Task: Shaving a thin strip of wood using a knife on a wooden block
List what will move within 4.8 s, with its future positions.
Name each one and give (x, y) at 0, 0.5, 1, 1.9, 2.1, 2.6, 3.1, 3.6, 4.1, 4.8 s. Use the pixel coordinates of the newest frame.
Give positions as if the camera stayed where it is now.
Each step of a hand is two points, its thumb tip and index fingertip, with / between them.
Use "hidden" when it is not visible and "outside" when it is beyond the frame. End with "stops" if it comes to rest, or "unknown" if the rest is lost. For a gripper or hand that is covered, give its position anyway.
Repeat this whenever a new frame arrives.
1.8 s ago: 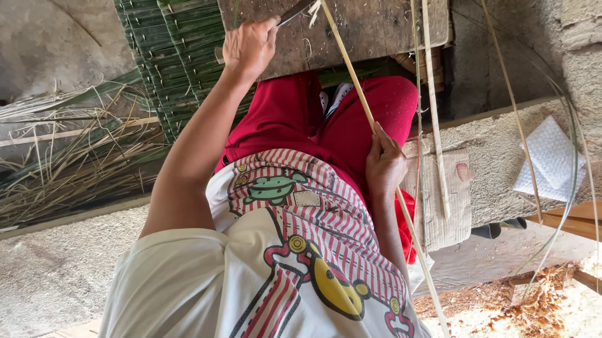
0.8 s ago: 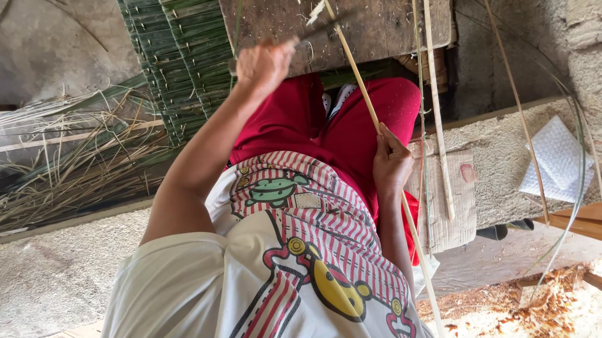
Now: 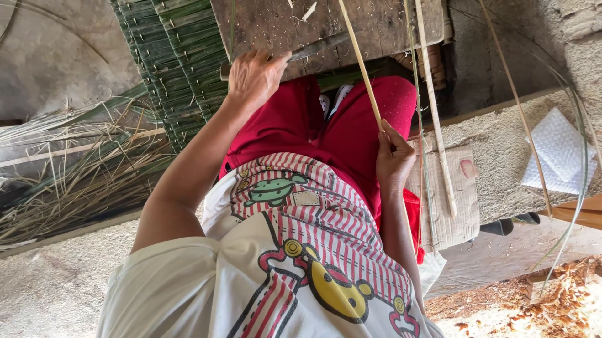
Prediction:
long-bladed knife: (293, 55) (267, 19) (319, 62) (262, 8) (303, 37) (313, 48) (316, 44) (323, 46) (322, 45) (319, 17)
long thin pale wood strip: (385, 138) (381, 133) (380, 135) (379, 135) (379, 134) (379, 126) stops
left hand: (282, 61)/(287, 51) (256, 28)/(260, 26) (301, 70)/(307, 62) (252, 19)/(253, 13) (287, 42)/(288, 36) (298, 56)/(302, 48) (301, 53)/(304, 47) (311, 55)/(314, 49) (306, 55)/(309, 50) (309, 24)/(307, 24)
right hand: (383, 136)/(385, 123) (381, 136)/(383, 122) (378, 135)/(380, 123) (379, 137)/(381, 124) (380, 136)/(383, 123) (376, 121)/(377, 107) stops

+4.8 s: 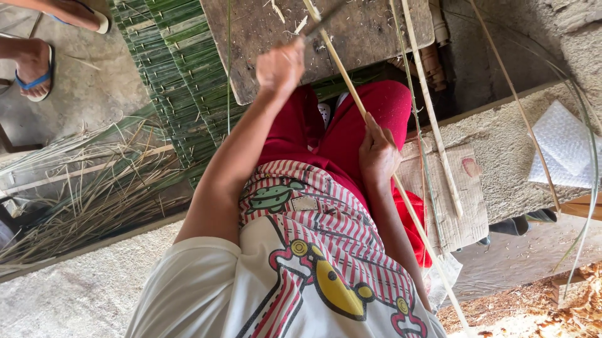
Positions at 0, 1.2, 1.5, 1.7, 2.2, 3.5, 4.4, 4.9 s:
long-bladed knife: (310, 31) (301, 72) (303, 69) (301, 73) (297, 71) (301, 67) (300, 22) (298, 66)
left hand: (301, 38)/(300, 38) (291, 90)/(292, 79) (292, 88)/(297, 77) (291, 85)/(296, 79) (287, 83)/(290, 79) (290, 78)/(293, 76) (287, 32)/(289, 35) (285, 78)/(287, 77)

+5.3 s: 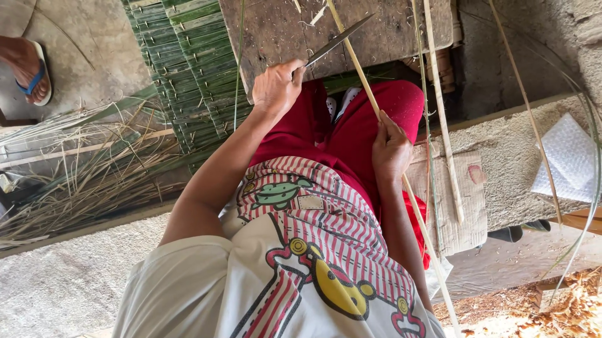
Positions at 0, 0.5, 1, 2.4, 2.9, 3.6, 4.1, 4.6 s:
long-bladed knife: (313, 58) (319, 46) (315, 43) (298, 40) (289, 37) (273, 25) (300, 9) (271, 64)
left hand: (299, 69)/(303, 65) (306, 52)/(308, 51) (299, 51)/(300, 52) (283, 49)/(284, 47) (275, 47)/(275, 48) (264, 31)/(261, 33) (288, 11)/(282, 16) (259, 77)/(258, 69)

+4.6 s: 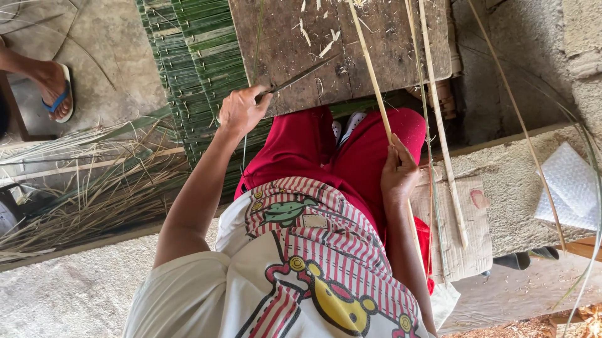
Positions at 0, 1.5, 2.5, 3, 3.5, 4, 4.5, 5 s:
long-bladed knife: (280, 87) (282, 66) (315, 85) (315, 87) (313, 84) (318, 77) (324, 68) (323, 68)
left hand: (269, 98)/(268, 92) (269, 75)/(270, 78) (302, 95)/(306, 91) (302, 101)/(306, 96) (305, 94)/(307, 94) (305, 85)/(304, 86) (306, 79)/(313, 68) (310, 74)/(311, 76)
right hand: (390, 148)/(392, 137) (393, 147)/(397, 137) (380, 132)/(381, 122) (376, 126)/(376, 116) stops

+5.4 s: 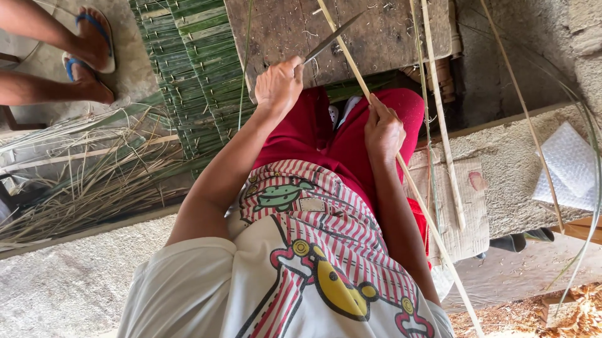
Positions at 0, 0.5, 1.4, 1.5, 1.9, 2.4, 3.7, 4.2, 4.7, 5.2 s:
long-bladed knife: (309, 57) (309, 61) (317, 49) (317, 48) (317, 39) (314, 55) (314, 53) (315, 52) (316, 48) (312, 43)
left hand: (298, 65)/(297, 64) (296, 74)/(299, 75) (303, 56)/(307, 54) (302, 56)/(309, 49) (305, 38)/(305, 49) (302, 60)/(301, 64) (301, 57)/(301, 60) (303, 55)/(302, 58) (305, 51)/(305, 50) (301, 44)/(300, 51)

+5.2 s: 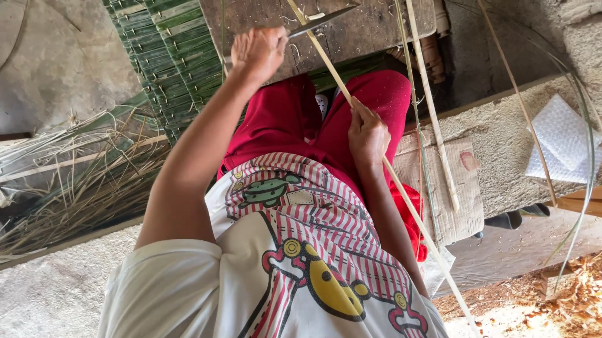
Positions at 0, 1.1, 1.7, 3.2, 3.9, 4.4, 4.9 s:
long-bladed knife: (292, 34) (292, 39) (295, 33) (298, 36) (303, 40) (298, 36) (297, 35)
right hand: (355, 111)/(355, 100) (358, 112)/(359, 102) (363, 119)/(363, 109) (363, 121)/(363, 111) (369, 114)/(368, 104) (362, 103)/(363, 92) (368, 120)/(370, 108)

